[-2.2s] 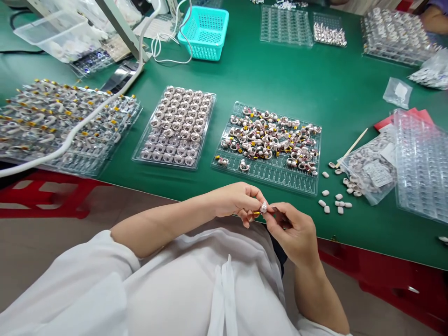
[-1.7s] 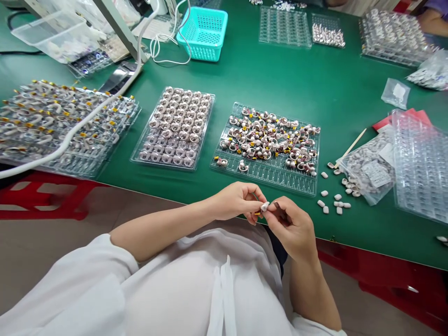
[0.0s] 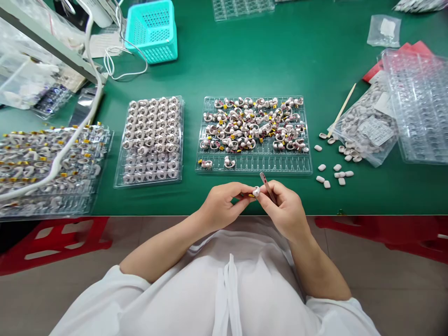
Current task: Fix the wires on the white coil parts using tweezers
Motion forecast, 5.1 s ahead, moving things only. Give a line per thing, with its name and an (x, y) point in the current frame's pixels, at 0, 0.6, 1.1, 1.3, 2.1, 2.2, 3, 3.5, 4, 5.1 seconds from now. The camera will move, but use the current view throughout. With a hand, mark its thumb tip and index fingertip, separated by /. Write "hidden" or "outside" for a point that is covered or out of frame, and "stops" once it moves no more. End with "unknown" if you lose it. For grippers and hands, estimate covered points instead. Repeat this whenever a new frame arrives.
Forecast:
white curved coil part with wires: (255, 192) (255, 190) (255, 190) (252, 192) (257, 195) (256, 198) (252, 202) (246, 195) (249, 197) (250, 197)
metal tweezers: (269, 189) (266, 189) (263, 188) (267, 196) (265, 206) (261, 212) (262, 216) (292, 201) (311, 216) (298, 217)
left hand: (251, 197)/(257, 195) (252, 198)/(256, 195) (253, 199)/(257, 195) (252, 199)/(255, 194) (252, 204)/(252, 203) (250, 202)/(252, 197) (254, 201)/(256, 198) (252, 195)/(252, 191) (250, 196)/(253, 195) (251, 197)/(253, 192)
right hand: (258, 194)/(258, 198) (257, 193)/(256, 199) (256, 194)/(255, 199) (258, 197)/(254, 201) (263, 204)/(257, 201) (263, 206)/(256, 204) (266, 209)/(253, 204) (284, 198)/(277, 189) (291, 208)/(278, 198) (274, 211)/(270, 203)

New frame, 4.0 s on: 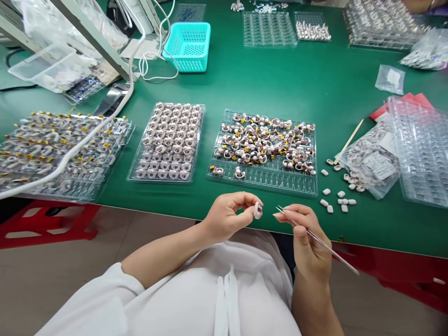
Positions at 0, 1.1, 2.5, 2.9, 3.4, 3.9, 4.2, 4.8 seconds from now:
metal tweezers: (317, 239) (304, 237) (309, 229) (289, 222) (289, 216) (287, 213) (286, 214) (281, 210)
left hand: (259, 210)/(261, 209) (260, 211)/(261, 206) (257, 210)/(262, 212) (264, 213)/(266, 209) (264, 210)/(269, 204) (265, 215)/(271, 212) (264, 216)/(270, 215) (263, 214)/(270, 209)
right hand: (297, 228)/(286, 216) (280, 228)/(279, 220) (291, 224)/(283, 221) (269, 216)/(266, 208) (265, 212)/(268, 209) (265, 212)/(269, 214) stops

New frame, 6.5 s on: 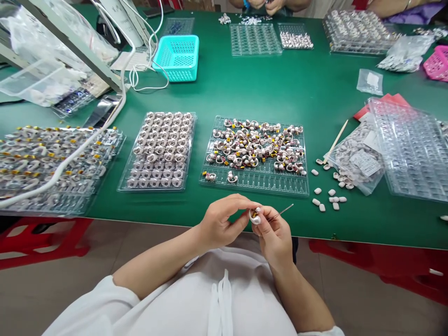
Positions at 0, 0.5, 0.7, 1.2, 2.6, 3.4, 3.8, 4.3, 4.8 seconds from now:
white curved coil part with wires: (255, 216) (258, 215) (259, 215) (258, 217) (251, 229) (253, 224) (257, 223) (254, 225) (258, 223)
metal tweezers: (279, 215) (282, 216) (283, 216) (282, 214) (265, 266) (281, 229) (282, 224) (281, 233) (285, 228)
left hand: (250, 214)/(262, 210) (251, 213)/(263, 208) (252, 213)/(263, 207) (254, 217)/(261, 212) (253, 231)/(256, 222) (254, 225)/(258, 216) (254, 225)/(262, 218) (252, 222)/(259, 221) (257, 227)/(261, 220)
right hand: (257, 217)/(254, 214) (260, 216)/(258, 214) (260, 216)/(260, 213) (259, 217)/(263, 215) (256, 234)/(252, 231) (257, 224)/(259, 219) (256, 224)/(261, 221) (258, 226)/(257, 220) (259, 224)/(261, 219)

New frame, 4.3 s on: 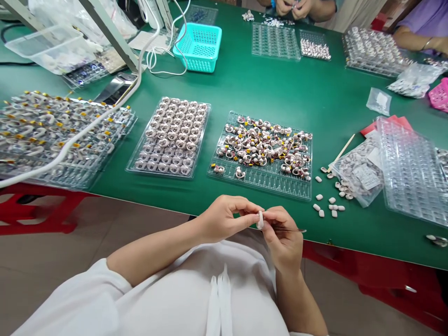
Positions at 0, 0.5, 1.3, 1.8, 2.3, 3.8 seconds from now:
metal tweezers: (286, 231) (290, 227) (274, 256) (275, 258) (300, 253) (280, 221)
right hand: (263, 222)/(263, 216) (264, 220)/(268, 215) (262, 222)/(267, 219) (263, 223)/(265, 220) (291, 227)/(290, 218) (270, 215)/(279, 204)

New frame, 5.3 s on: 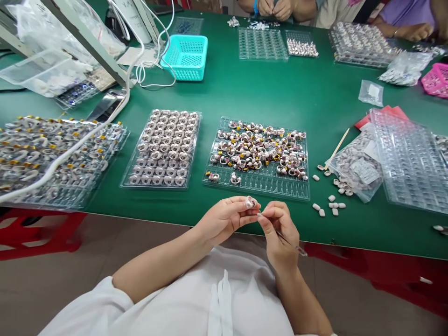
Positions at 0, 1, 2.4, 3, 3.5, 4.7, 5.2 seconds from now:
white curved coil part with wires: (250, 203) (257, 217) (255, 213) (254, 211) (254, 214) (258, 216) (261, 222)
metal tweezers: (283, 238) (286, 237) (296, 241) (297, 238) (295, 234) (291, 228) (290, 230)
left hand: (255, 203)/(255, 206) (255, 215)/(263, 210) (256, 214)/(259, 211) (258, 212)/(258, 209) (254, 212)/(258, 208) (253, 216)/(263, 208) (257, 222)/(267, 214)
right hand: (262, 217)/(262, 216) (261, 219)/(259, 214) (264, 220)/(265, 216) (264, 221)/(264, 218) (261, 218)/(261, 213) (261, 215)/(258, 208) (261, 220)/(258, 212)

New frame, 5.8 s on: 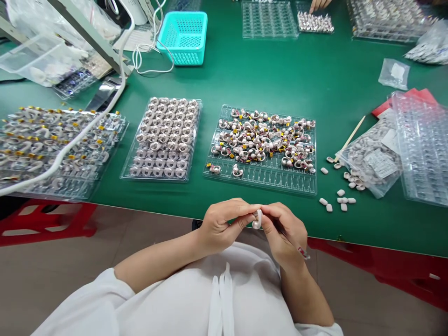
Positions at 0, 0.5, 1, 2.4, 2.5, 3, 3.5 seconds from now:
white curved coil part with wires: (258, 218) (253, 222) (250, 225) (261, 230) (261, 227) (258, 209) (248, 215)
metal tweezers: (290, 242) (276, 243) (274, 260) (291, 257) (289, 253) (261, 237) (264, 244)
small white oval cap: (259, 213) (257, 217) (255, 221) (254, 226) (254, 222) (259, 207) (252, 213)
left hand: (254, 219)/(268, 212) (257, 215)/(255, 205) (257, 219)/(256, 209) (260, 238)/(269, 216) (259, 234)/(269, 212) (256, 213)/(255, 212) (250, 207)/(245, 213)
right hand: (261, 217)/(258, 211) (257, 223)/(256, 210) (257, 227)/(251, 217) (256, 231)/(248, 229) (257, 227)/(249, 226) (259, 212)/(256, 198) (255, 218)/(251, 202)

